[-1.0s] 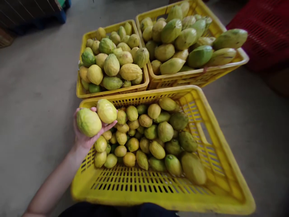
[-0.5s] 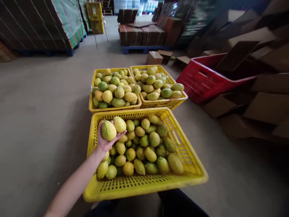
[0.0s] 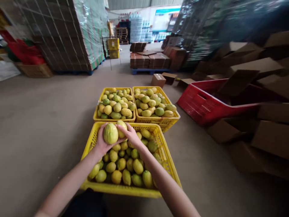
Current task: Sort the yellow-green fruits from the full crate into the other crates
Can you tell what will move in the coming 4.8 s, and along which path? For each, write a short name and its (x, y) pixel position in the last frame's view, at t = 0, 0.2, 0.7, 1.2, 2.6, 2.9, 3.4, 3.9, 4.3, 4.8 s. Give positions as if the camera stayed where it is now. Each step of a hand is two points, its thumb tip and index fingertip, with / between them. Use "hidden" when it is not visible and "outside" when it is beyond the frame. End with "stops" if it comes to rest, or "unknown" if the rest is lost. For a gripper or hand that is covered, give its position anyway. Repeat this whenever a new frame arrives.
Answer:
ridged yellow-green fruit: (111, 134) (121, 137) (105, 140) (105, 140) (121, 139) (119, 141) (121, 137) (118, 137) (116, 137) (119, 138)
yellow fruit with green patch: (121, 128) (133, 133) (129, 129) (128, 135) (140, 142) (139, 140) (141, 141) (138, 142) (134, 141) (135, 140)
left hand: (108, 125)/(111, 125) (118, 126)/(122, 126) (100, 129)/(108, 128) (100, 132)/(103, 132) (116, 129)/(121, 128) (115, 132)/(119, 131) (116, 128)/(121, 127) (113, 130)/(121, 130) (112, 132)/(115, 129) (114, 130)/(120, 128)

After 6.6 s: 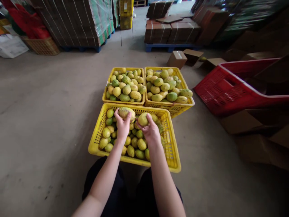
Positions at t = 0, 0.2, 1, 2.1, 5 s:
yellow fruit with green patch: (144, 119) (146, 116) (146, 115) (152, 122) hidden
left hand: (130, 112)/(120, 108) (134, 114)/(123, 106) (136, 116)/(126, 105) (122, 110)/(129, 109) (141, 120)/(144, 121)
right hand: (145, 114)/(148, 115) (142, 116)/(152, 113) (139, 118)/(152, 113) (160, 113)/(149, 115) unknown

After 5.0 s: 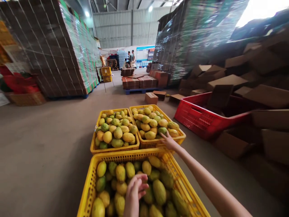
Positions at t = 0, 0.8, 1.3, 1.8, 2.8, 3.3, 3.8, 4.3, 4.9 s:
large ridged green fruit: (167, 179) hidden hidden (124, 188) (103, 201) (90, 208) (110, 193) (129, 203) (131, 197)
smooth yellow fruit: (147, 168) (147, 168) (147, 168) (147, 168) hidden hidden (146, 175) (152, 187) (154, 191)
left hand: (142, 177)/(146, 177) (144, 180)/(148, 182) (135, 176)/(138, 176) (119, 172)/(125, 170) (94, 192)/(101, 183) (84, 196)/(92, 185) (102, 184)/(107, 175) (116, 179)/(129, 178) (119, 181)/(129, 176)

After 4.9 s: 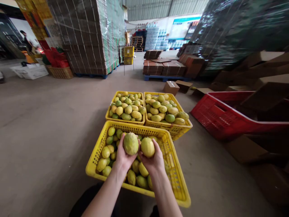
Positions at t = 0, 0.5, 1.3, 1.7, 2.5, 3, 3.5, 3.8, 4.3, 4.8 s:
large ridged green fruit: (131, 143) (125, 141) (126, 141) (129, 142) (128, 146) (144, 147) (140, 148) (140, 145) (142, 146) (142, 147)
smooth yellow fruit: (148, 147) (145, 149) (146, 146) (148, 144) (136, 136) (122, 138) (123, 141) stops
left hand: (125, 135)/(132, 134) (120, 136)/(129, 136) (122, 134)/(129, 130) (123, 133)/(129, 131) (124, 135)/(127, 129) (116, 131)/(122, 129) (119, 134)/(123, 131) (119, 132)/(123, 132) (122, 138)/(124, 132) (122, 137)/(125, 131)
right hand: (150, 139)/(146, 140) (148, 143)/(145, 142) (148, 139)/(145, 139) (151, 137)/(147, 138) (121, 152)/(127, 135) (145, 146)/(141, 135) (144, 135)/(142, 136) (144, 136)/(142, 136) (147, 136)/(142, 137) (147, 137)/(143, 139)

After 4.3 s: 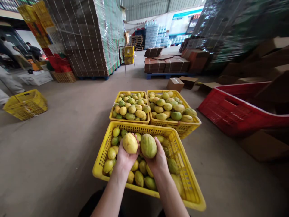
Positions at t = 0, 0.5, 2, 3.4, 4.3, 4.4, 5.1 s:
large ridged green fruit: (149, 146) (149, 147) (152, 146) (153, 136) (154, 134) (154, 134) (153, 139)
smooth yellow fruit: (130, 143) (129, 143) (131, 144) (135, 133) (135, 131) (135, 132) (133, 136)
left hand: (127, 138)/(129, 133) (128, 138)/(130, 131) (126, 135)/(131, 133) (142, 133)/(134, 127) (139, 131)/(131, 125) (136, 129)/(131, 125) (128, 129)/(134, 127)
right hand: (153, 135)/(148, 136) (153, 137)/(148, 139) (157, 134)/(154, 137) (147, 137)/(156, 131) (148, 135)/(160, 130) (152, 133)/(160, 131) (158, 132)/(152, 133)

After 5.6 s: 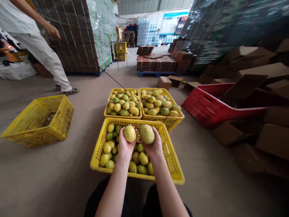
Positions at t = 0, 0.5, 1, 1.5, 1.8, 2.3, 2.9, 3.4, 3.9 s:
large ridged green fruit: (147, 134) (151, 137) (153, 137) (150, 136) (150, 138) (153, 134) (143, 134) (148, 135) (169, 117)
smooth yellow fruit: (130, 134) (131, 137) (133, 140) (133, 140) (129, 141) (127, 139) (126, 134) (129, 137) (126, 139)
left hand: (125, 127)/(129, 125) (128, 127)/(129, 126) (132, 129)/(132, 130) (132, 135)/(133, 130) (127, 136)/(129, 133) (124, 135)/(127, 133) (121, 128)/(125, 126) (122, 130)/(127, 126) (121, 130)/(124, 129)
right hand: (151, 126)/(146, 127) (155, 128)/(148, 127) (155, 128)/(151, 127) (154, 129)/(150, 128) (154, 132)/(149, 132) (156, 128)/(153, 127) (145, 126)/(140, 128) (150, 129)/(144, 129) (163, 116)/(169, 114)

